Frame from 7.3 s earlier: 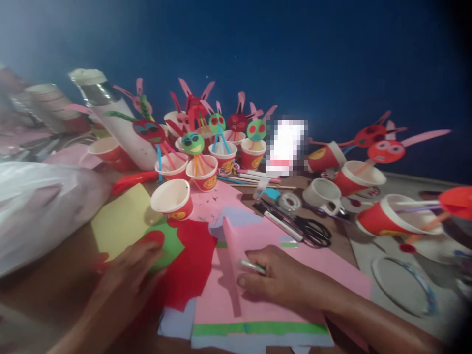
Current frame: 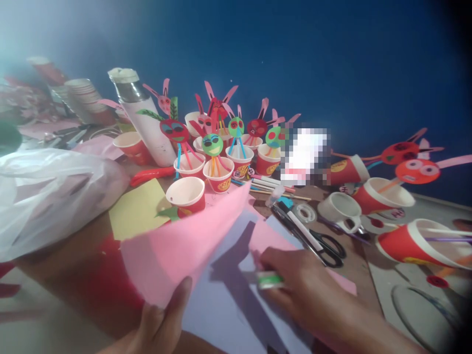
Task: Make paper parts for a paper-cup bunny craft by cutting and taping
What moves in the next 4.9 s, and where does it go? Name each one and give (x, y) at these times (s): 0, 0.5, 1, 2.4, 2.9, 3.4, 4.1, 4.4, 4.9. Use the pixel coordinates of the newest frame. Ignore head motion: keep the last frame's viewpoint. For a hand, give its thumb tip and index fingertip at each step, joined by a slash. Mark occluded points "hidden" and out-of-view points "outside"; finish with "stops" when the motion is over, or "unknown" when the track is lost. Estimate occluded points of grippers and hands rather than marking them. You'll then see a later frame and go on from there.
red paper cup with punched holes: (187, 197) (187, 197) (187, 197) (127, 215) (124, 228) (120, 241) (161, 248) stops
bundle of green and white straws: (268, 280) hidden hidden (227, 233) (228, 241) (217, 241) (242, 244) (245, 244) (218, 220)
large pink paper sheet: hidden (264, 285) (229, 272) stops
yellow paper sheet: (137, 209) (137, 209) (137, 209) (137, 209) (137, 209) (137, 209) (137, 204) (124, 201) (130, 197)
larger green paper scrap: hidden (168, 236) (168, 236) (168, 236) (168, 236) (195, 239) (216, 238) (216, 238) (208, 236)

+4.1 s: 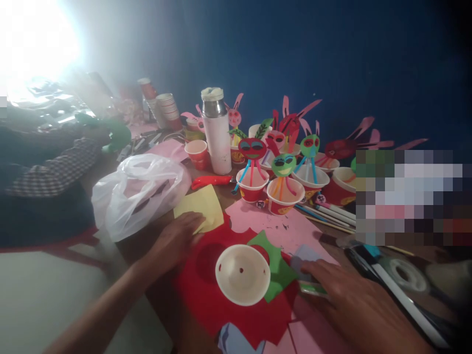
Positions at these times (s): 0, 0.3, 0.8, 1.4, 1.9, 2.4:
bundle of green and white straws: (312, 289) (316, 290) (283, 249) (232, 218) (232, 217) (239, 231)
larger green paper scrap: (275, 267) (275, 267) (277, 269) (274, 277) stops
red paper sheet: (221, 290) (221, 290) (221, 290) (221, 290) (221, 290) (209, 285)
left hand: (204, 235)/(207, 222) (186, 220)/(187, 222) (191, 218)/(193, 220) (192, 218)/(194, 204) (195, 223)/(206, 218) (200, 226)/(206, 223)
right hand: (311, 287)/(297, 272) (316, 289)/(301, 276) (283, 251)/(267, 239) (229, 228)/(227, 227) (231, 226)/(232, 229) (236, 233)/(235, 239)

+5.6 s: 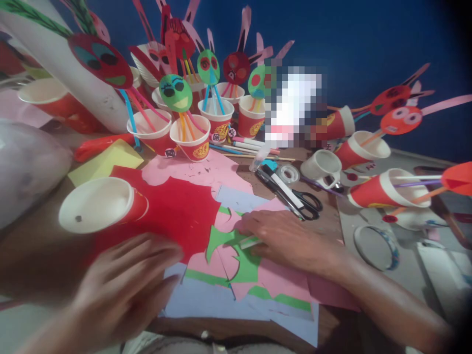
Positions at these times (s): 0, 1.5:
bundle of green and white straws: (250, 242) (262, 198)
larger green paper scrap: (223, 237) (214, 193)
left hand: (168, 262)/(170, 253) (214, 211)/(210, 214)
right hand: (257, 248)/(242, 238) (250, 209)/(250, 196)

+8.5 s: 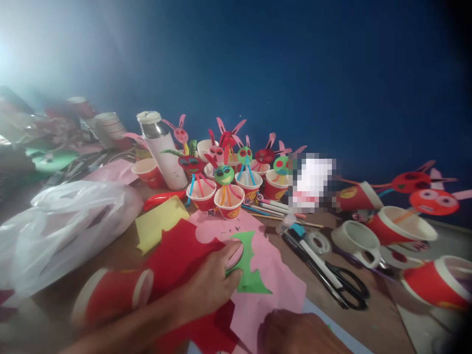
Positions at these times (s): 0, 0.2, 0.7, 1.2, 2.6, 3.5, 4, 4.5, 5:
red paper cup with punched holes: (113, 297) (113, 297) (113, 297) (129, 286) (250, 285) (213, 233) (214, 229) (218, 233) (218, 233)
bundle of green and white straws: hidden hidden hidden outside (284, 333) (284, 262) (289, 290) (273, 290) (264, 323)
larger green paper scrap: (249, 265) (251, 271) (245, 276) stops
left hand: (236, 272)/(243, 255) (239, 280)/(246, 263) (172, 302)/(184, 260) (139, 289)/(147, 257) unknown
right hand: outside outside outside/(260, 346) outside/(255, 350) (274, 323)/(271, 313) (279, 264)/(273, 241) (274, 263)/(274, 270) (275, 263)/(274, 282) (261, 296)/(259, 311)

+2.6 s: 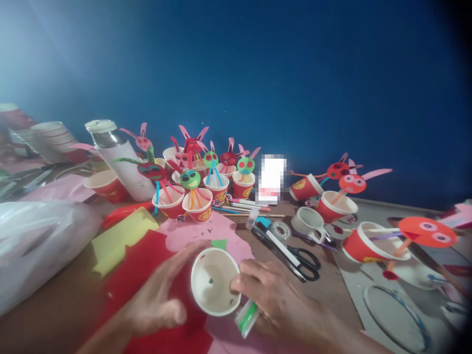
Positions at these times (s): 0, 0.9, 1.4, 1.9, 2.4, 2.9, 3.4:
red paper cup with punched holes: (216, 281) (179, 238) (181, 235) stops
bundle of green and white straws: (247, 318) (246, 253) (252, 278) (238, 281) (227, 313) (223, 315) (223, 318)
right hand: (239, 312)/(236, 303) (241, 255)/(237, 235) (237, 255)/(239, 262) (238, 256)/(239, 273) (222, 287)/(224, 304) (220, 292)/(237, 304) (220, 294)/(238, 306)

